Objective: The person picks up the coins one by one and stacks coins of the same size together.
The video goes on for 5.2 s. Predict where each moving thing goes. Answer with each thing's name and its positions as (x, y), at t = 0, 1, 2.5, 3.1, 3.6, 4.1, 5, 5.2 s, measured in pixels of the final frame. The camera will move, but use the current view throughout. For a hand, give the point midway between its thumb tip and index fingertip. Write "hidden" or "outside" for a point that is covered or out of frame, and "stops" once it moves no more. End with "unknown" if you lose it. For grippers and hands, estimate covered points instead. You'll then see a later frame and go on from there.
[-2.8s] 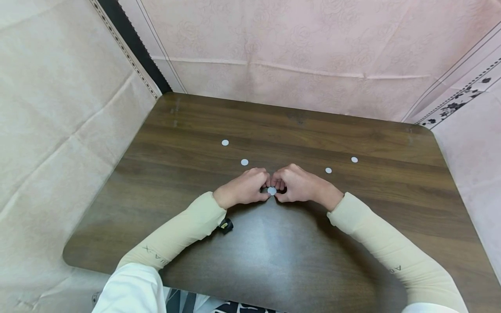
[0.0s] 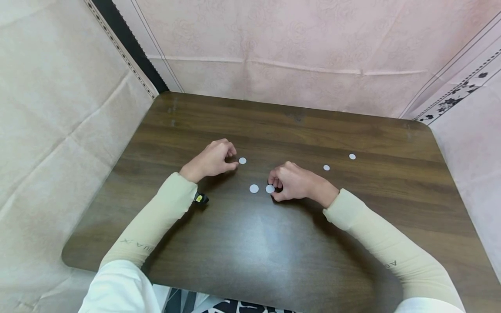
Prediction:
small silver coin: (243, 161) (243, 160) (238, 183) stops
left hand: (234, 160) (241, 161) (236, 185) (237, 187) (237, 187) (235, 187) (229, 187) (229, 187)
right hand: (271, 191) (270, 191) (270, 190) (270, 191) (264, 186) (248, 186) (241, 188) (241, 188)

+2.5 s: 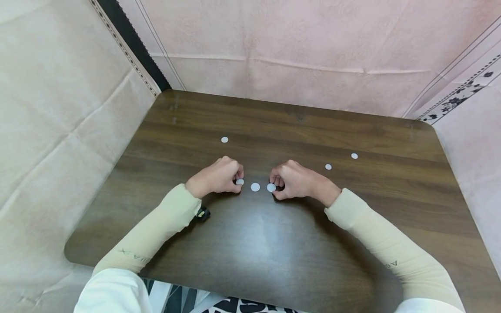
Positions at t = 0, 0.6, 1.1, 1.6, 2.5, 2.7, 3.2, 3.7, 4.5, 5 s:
left hand: (238, 184) (238, 185) (238, 185) (237, 185) (230, 186) (230, 186) (229, 178) (218, 149) (223, 142) (223, 142)
right hand: (272, 189) (271, 189) (265, 185) (249, 184) (242, 186) stops

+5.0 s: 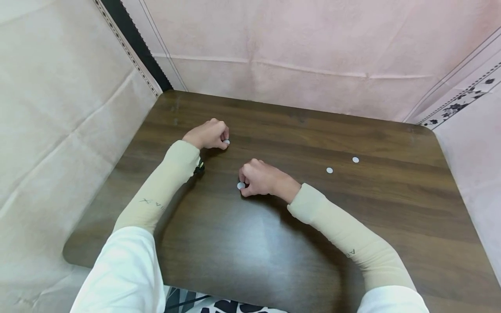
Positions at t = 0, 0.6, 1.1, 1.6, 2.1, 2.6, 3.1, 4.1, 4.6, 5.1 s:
small silver coin: (227, 142) (227, 143) (226, 144) (224, 145) (223, 148) (226, 156) (230, 172) (236, 185) stops
left hand: (225, 144) (225, 145) (225, 145) (223, 146) (222, 150) (224, 159) (227, 173) (233, 185) stops

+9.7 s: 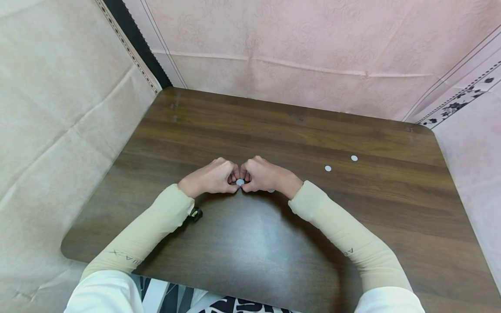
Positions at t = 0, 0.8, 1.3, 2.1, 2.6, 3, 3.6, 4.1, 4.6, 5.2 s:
tiny silver coin: (328, 169) (328, 169) (328, 169) (328, 169) (328, 169) (325, 168) (311, 175) (290, 187) (287, 191) (287, 191)
right hand: (241, 185) (245, 182) (265, 178) (317, 166) (327, 169) (325, 170) (313, 177) (295, 189) (290, 193) (290, 192)

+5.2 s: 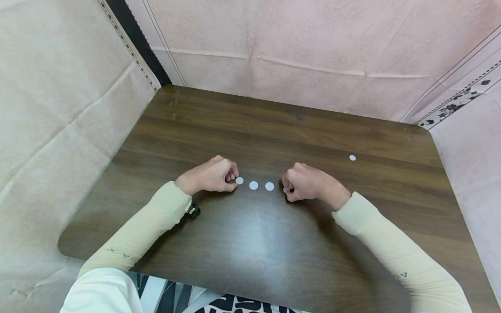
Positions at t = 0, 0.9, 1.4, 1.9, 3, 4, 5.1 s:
left hand: (234, 183) (273, 187) (280, 190) stops
right hand: (289, 191) (287, 191) (289, 191) (288, 191) (349, 157) (351, 161) (349, 162)

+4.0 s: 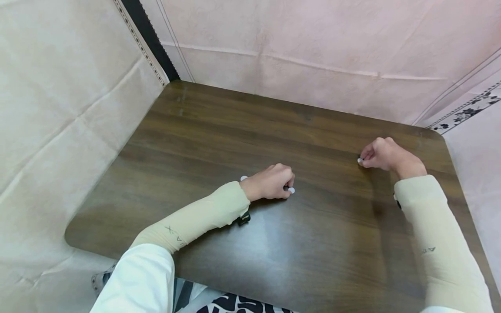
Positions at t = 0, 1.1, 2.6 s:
tiny silver coin: (360, 161) (360, 161) (315, 181)
right hand: (360, 163) (358, 164) (316, 183)

